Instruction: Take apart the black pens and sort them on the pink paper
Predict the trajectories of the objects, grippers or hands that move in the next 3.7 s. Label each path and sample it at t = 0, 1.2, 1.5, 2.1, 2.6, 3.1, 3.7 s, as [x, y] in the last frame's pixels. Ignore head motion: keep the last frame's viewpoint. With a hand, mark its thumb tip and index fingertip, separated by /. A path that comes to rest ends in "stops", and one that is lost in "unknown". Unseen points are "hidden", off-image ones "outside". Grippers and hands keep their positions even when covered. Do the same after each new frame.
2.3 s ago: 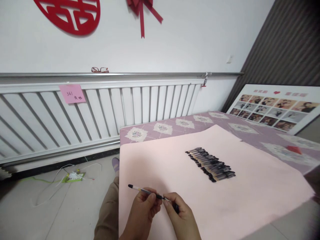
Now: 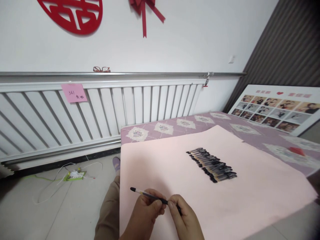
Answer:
black and clear pen cap: [178, 209] [179, 210] [179, 210] [180, 215] [179, 198] [176, 195] [171, 196]
left hand: [164, 202]/[162, 197] [164, 203]/[162, 199] [165, 203]/[163, 200] [161, 198]/[159, 195] [158, 194]/[157, 192] [160, 196]/[158, 194] [161, 196]/[158, 193]
right hand: [169, 200]/[169, 210] [169, 201]/[170, 212] [168, 200]/[170, 210] [179, 191]/[176, 195] [180, 192]/[185, 188] [179, 187]/[182, 186] [176, 189]/[177, 188]

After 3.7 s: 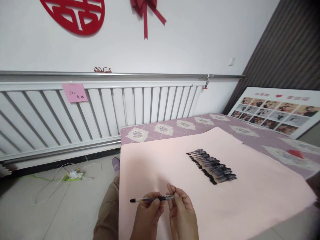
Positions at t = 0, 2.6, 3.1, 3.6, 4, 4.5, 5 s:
bunch of black pens: [211, 167] [211, 167] [211, 167] [211, 167] [211, 167] [211, 167] [217, 171]
right hand: [176, 191]/[177, 190] [221, 164]/[215, 164] [208, 183]/[201, 180] unknown

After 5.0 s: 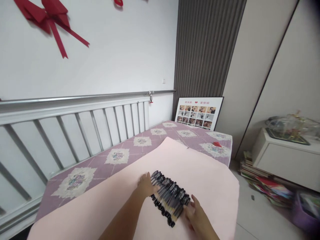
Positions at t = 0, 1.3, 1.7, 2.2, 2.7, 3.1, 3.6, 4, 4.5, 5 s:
bunch of black pens: [169, 197] [158, 190] [159, 191] [121, 232] outside outside outside outside outside outside
black gel pen with clear barrel: hidden hidden hidden [131, 196] [130, 195] [96, 230] hidden hidden hidden hidden
left hand: [159, 188]/[148, 173] [167, 214]/[156, 183] [167, 212]/[156, 182] outside/[125, 214] outside/[100, 235] outside/[98, 230] outside outside outside outside
right hand: [186, 201]/[190, 194] [173, 190]/[170, 183] [160, 177]/[159, 173] [128, 212]/[129, 202] [135, 190]/[133, 183] [108, 218]/[104, 222] outside/[83, 238] outside outside outside/[64, 232]

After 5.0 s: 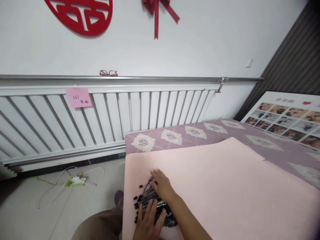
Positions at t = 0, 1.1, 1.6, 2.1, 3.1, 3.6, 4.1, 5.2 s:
bunch of black pens: [154, 207] [154, 201] [155, 200] [157, 202] [150, 190] stops
black gel pen with clear barrel: hidden hidden hidden hidden hidden [166, 196] [170, 214] outside
black and clear pen cap: hidden hidden hidden hidden hidden [164, 182] [170, 192] outside
left hand: [160, 228]/[164, 210] [164, 223]/[159, 190] [156, 201]/[151, 174] [158, 195]/[157, 179] [154, 199]/[144, 175] [146, 188]/[138, 173] [159, 206]/[161, 200] outside/[163, 234]
right hand: [153, 182]/[152, 172] [154, 180]/[150, 181] [180, 212]/[180, 213] [159, 214]/[160, 202] [160, 186]/[158, 172] [165, 189]/[165, 179] [168, 205]/[167, 196] outside

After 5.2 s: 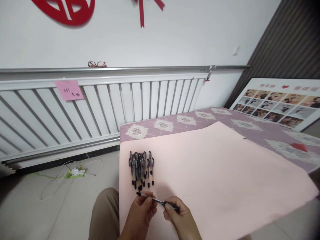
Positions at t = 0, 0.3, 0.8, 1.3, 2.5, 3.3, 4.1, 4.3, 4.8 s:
black gel pen with clear barrel: [155, 200] [154, 202] [147, 199] [148, 199] [153, 201] [152, 200] stops
left hand: [152, 196]/[150, 194] [156, 199]/[154, 198] [147, 195]/[147, 194] [148, 196]/[147, 194] [153, 197]/[151, 196] [156, 199]/[154, 199] stops
right hand: [165, 202]/[166, 204] [162, 207]/[160, 210] [166, 207]/[165, 211] [170, 204]/[168, 202] [165, 204]/[164, 215] [164, 208]/[162, 212] [165, 206]/[165, 208] [166, 205]/[166, 215] [166, 205]/[165, 211]

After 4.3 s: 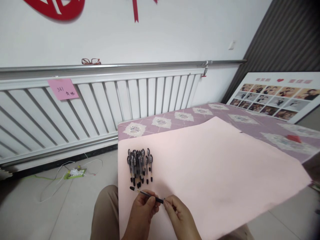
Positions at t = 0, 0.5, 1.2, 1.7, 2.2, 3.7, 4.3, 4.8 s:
black gel pen with clear barrel: [149, 195] [149, 195] [147, 194] [149, 196] [142, 196] [145, 197] [147, 198] [159, 197]
left hand: [155, 196]/[152, 195] [155, 196]/[152, 194] [153, 193]/[150, 193] [159, 201]/[154, 195] [152, 196]/[149, 194] [157, 199]/[152, 197] [162, 202]/[157, 200] [170, 199]/[163, 197]
right hand: [164, 200]/[166, 210] [165, 200]/[164, 206] [166, 202]/[167, 204] [164, 202]/[163, 207] [177, 199]/[175, 197] [164, 202]/[166, 209] [164, 204]/[163, 205] [173, 205]/[168, 202]

